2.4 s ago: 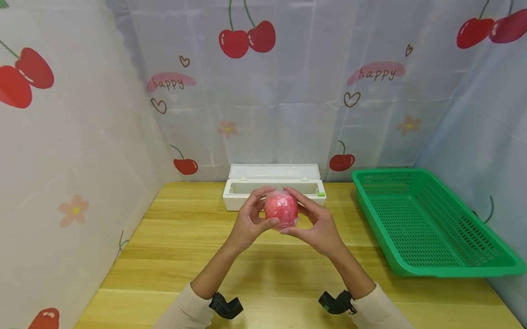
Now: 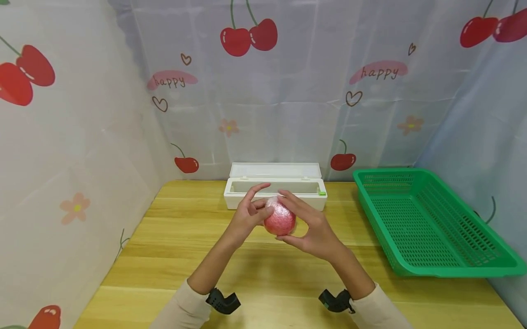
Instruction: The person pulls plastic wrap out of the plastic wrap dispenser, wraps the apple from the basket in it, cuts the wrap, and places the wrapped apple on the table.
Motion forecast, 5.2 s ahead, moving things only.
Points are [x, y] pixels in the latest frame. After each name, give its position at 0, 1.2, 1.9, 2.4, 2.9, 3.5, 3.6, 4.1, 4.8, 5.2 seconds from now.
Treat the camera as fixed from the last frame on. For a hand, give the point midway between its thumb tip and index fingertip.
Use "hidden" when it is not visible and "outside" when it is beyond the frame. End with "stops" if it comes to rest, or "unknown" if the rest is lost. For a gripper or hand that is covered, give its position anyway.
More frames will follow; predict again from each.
red apple in plastic wrap: [280, 217] [280, 211] [268, 199] [276, 203] [278, 204] stops
left hand: [275, 196] [282, 211] [268, 196] [279, 199] [276, 200] stops
right hand: [280, 220] [286, 213] [285, 206] [284, 208] [288, 208] [288, 212] [288, 211] [287, 209] [287, 208] [292, 198]

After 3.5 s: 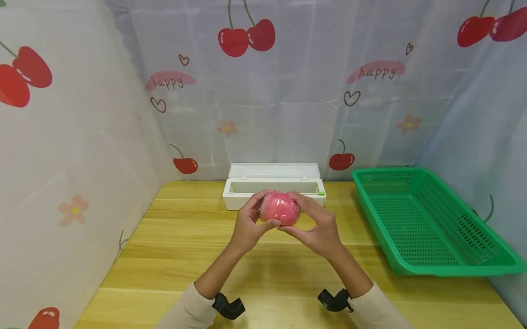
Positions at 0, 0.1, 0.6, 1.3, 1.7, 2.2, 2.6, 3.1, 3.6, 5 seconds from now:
left hand: [279, 205] [279, 205] [279, 203] [277, 202] [278, 203] [277, 196] [281, 201] [276, 200] [273, 203] [268, 193]
right hand: [287, 212] [287, 211] [286, 209] [285, 208] [291, 198] [286, 206] [285, 210] [282, 212] [285, 205] [284, 205]

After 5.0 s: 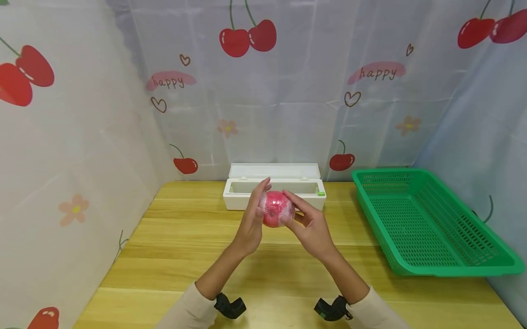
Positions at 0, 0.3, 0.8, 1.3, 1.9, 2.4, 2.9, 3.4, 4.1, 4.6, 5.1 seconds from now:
left hand: [269, 193] [271, 194] [272, 195] [280, 208] [278, 209] [280, 208] [274, 196] [276, 196] [268, 191] [273, 192] [279, 204]
right hand: [284, 205] [283, 208] [285, 204] [288, 200] [288, 202] [289, 203] [292, 200] [292, 200] [287, 204] [292, 200] [294, 200]

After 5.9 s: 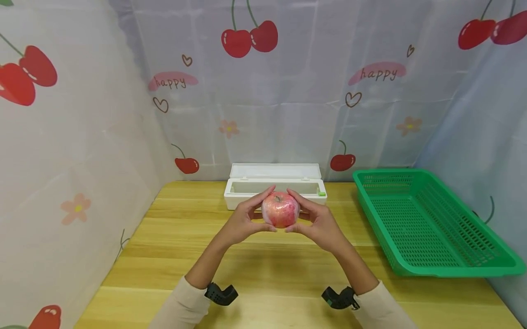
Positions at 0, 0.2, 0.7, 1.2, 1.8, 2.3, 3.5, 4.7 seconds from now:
red apple in plastic wrap: [280, 209] [280, 210] [280, 208] [281, 210] [278, 211] [277, 216] [276, 225] [278, 242]
left hand: [278, 208] [278, 209] [276, 209] [278, 210] [276, 211] [275, 216] [275, 226] [278, 242]
right hand: [290, 210] [290, 211] [290, 208] [292, 206] [288, 209] [284, 216] [286, 225] [287, 240]

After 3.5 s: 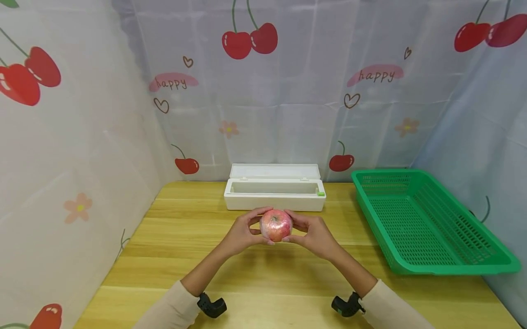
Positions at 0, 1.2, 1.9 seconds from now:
red apple in plastic wrap: [276, 225] [277, 241] [276, 246]
left hand: [275, 225] [278, 241] [277, 246]
right hand: [286, 224] [286, 239] [285, 245]

